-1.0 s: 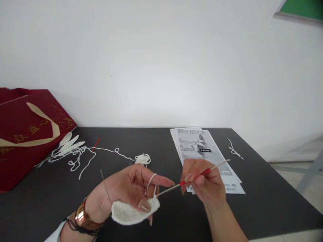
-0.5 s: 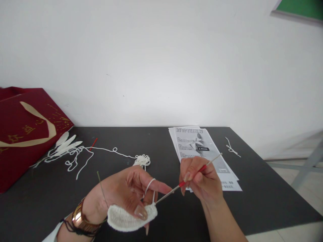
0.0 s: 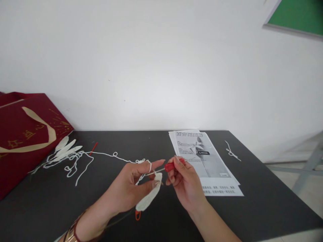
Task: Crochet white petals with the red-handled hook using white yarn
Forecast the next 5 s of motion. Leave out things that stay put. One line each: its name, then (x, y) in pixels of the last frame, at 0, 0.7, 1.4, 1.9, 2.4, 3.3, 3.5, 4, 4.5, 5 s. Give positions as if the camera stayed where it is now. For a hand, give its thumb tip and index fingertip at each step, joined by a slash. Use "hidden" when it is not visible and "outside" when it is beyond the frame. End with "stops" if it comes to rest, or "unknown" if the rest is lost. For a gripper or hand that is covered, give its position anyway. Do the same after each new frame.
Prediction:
red-handled crochet hook: (173, 165) (170, 168) (177, 166) (184, 160) (182, 154) (176, 160) (174, 158) (174, 159) (172, 159) (174, 166)
white crocheted petal with wire: (149, 194) (152, 194) (163, 199) (164, 181) (158, 160) (149, 161) (148, 161) (147, 162) (147, 160) (144, 160)
small bundle of white yarn: (142, 163) (142, 163) (148, 165) (148, 169) (145, 172) (141, 178) stops
left hand: (159, 180)/(164, 162) (164, 179)/(168, 161) (153, 183)/(135, 195) (142, 149)/(135, 158) unknown
right hand: (175, 157)/(171, 163) (157, 173)/(160, 168) (169, 171)/(170, 166) (175, 161)/(177, 159) (173, 151)/(176, 150) (168, 157)/(169, 158) (174, 154)/(170, 157) (173, 154)/(171, 157) (171, 155)/(168, 156) (168, 164)/(166, 162)

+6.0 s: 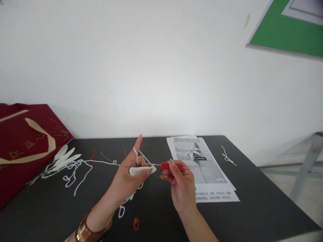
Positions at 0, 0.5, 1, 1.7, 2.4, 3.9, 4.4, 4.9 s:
red-handled crochet hook: (172, 166) (167, 185) (171, 172) (176, 170) (177, 170) (181, 169) (168, 169) (167, 174)
white crocheted petal with wire: (142, 171) (140, 169) (139, 174) (142, 175) (140, 173) (139, 178) (140, 179) (141, 183)
left hand: (155, 167)/(138, 138) (152, 168)/(142, 140) (152, 172)/(142, 140) (154, 169)/(136, 138) (154, 167)/(131, 136) (152, 177)/(139, 140) (154, 177)/(138, 141) (154, 185)/(141, 144)
right hand: (171, 162)/(169, 164) (161, 182)/(158, 175) (170, 171)/(167, 170) (175, 163)/(173, 167) (176, 167)/(174, 168) (181, 164)/(177, 168) (168, 166)/(166, 167) (170, 164)/(168, 173)

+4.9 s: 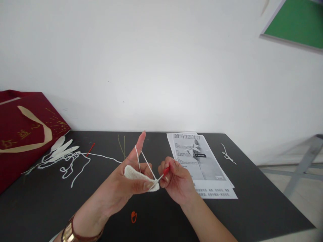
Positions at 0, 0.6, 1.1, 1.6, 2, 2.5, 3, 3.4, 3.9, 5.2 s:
red-handled crochet hook: (167, 170) (166, 170) (166, 170) (164, 170) (174, 169) (183, 167) (190, 171) (191, 177) (184, 191) (174, 193)
white crocheted petal with wire: (140, 178) (139, 176) (142, 175) (142, 176) (143, 179) (142, 181) (142, 179) (142, 178) (141, 175) (142, 169)
left hand: (155, 180)/(141, 138) (153, 179)/(140, 136) (158, 179)/(146, 136) (157, 178)/(145, 137) (159, 181)/(148, 137) (158, 180)/(145, 138) (158, 178)/(145, 138) (156, 176)/(144, 138) (156, 168)/(144, 138) (157, 164)/(134, 131)
right hand: (172, 160)/(168, 168) (171, 161)/(167, 168) (171, 163)/(167, 168) (168, 163)/(165, 168) (176, 162)/(174, 169) (186, 162)/(183, 170) (191, 169)/(186, 172) (190, 177)/(184, 177) (175, 190)/(172, 183) (171, 191)/(165, 185)

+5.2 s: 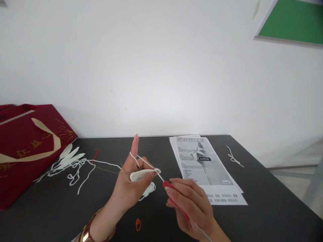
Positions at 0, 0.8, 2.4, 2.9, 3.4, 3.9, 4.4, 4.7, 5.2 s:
red-handled crochet hook: (176, 199) (196, 177) (182, 174) (179, 184) (188, 179) (190, 183) (185, 176) (175, 173) (172, 174)
white crocheted petal with wire: (143, 175) (146, 182) (147, 180) (145, 175) (140, 178) (138, 185) (141, 189) (147, 183) (147, 178)
left hand: (158, 169)/(135, 137) (160, 186)/(145, 141) (158, 175)/(139, 150) (156, 173)/(145, 142) (151, 180)/(144, 140) (146, 194)/(154, 146) (153, 198)/(156, 150) (161, 185)/(157, 147) (161, 174)/(157, 149)
right hand: (173, 197)/(166, 191) (197, 175)/(191, 178) (180, 170)/(175, 169) (175, 185)/(172, 180) (188, 179)/(184, 176) (192, 184)/(187, 184) (186, 170)/(182, 174) (176, 168)/(170, 170) (170, 170)/(167, 171)

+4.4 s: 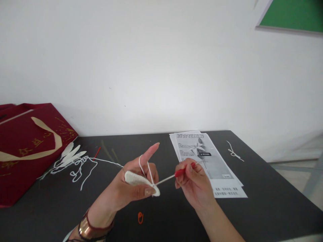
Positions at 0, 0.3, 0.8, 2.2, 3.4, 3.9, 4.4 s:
red-handled crochet hook: (185, 169) (175, 167) (172, 168) (175, 162) (174, 174) (176, 167) (188, 168)
white crocheted petal with wire: (141, 182) (147, 177) (147, 173) (149, 169) (147, 167) (146, 176) (146, 180)
left hand: (153, 191)/(156, 145) (161, 178)/(156, 142) (161, 168)/(157, 144) (162, 165)/(153, 141) (160, 168)/(159, 151) (162, 183)/(161, 154) (161, 185)/(160, 155)
right hand: (186, 164)/(182, 168) (176, 162)/(170, 165) (170, 164)/(167, 166) (173, 158)/(170, 160) (170, 173)/(166, 169) (177, 162)/(174, 166) (188, 166)/(184, 170)

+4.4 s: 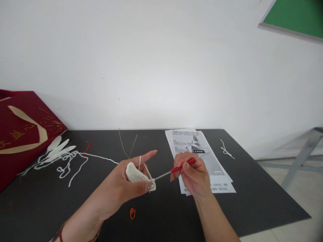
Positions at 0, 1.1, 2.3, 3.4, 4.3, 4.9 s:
red-handled crochet hook: (184, 165) (174, 185) (184, 180) (183, 159) (175, 159) (172, 165)
white crocheted petal with wire: (140, 177) (137, 166) (140, 165) (142, 173) (139, 165) (141, 165)
left hand: (156, 182)/(156, 151) (152, 159)/(137, 136) (153, 164)/(152, 142) (154, 172)/(161, 155) (153, 161)/(155, 146) (153, 160)/(143, 141)
right hand: (184, 163)/(180, 167) (168, 182)/(163, 176) (177, 179)/(171, 176) (182, 154)/(178, 158) (174, 154)/(169, 156) (166, 165)/(163, 159)

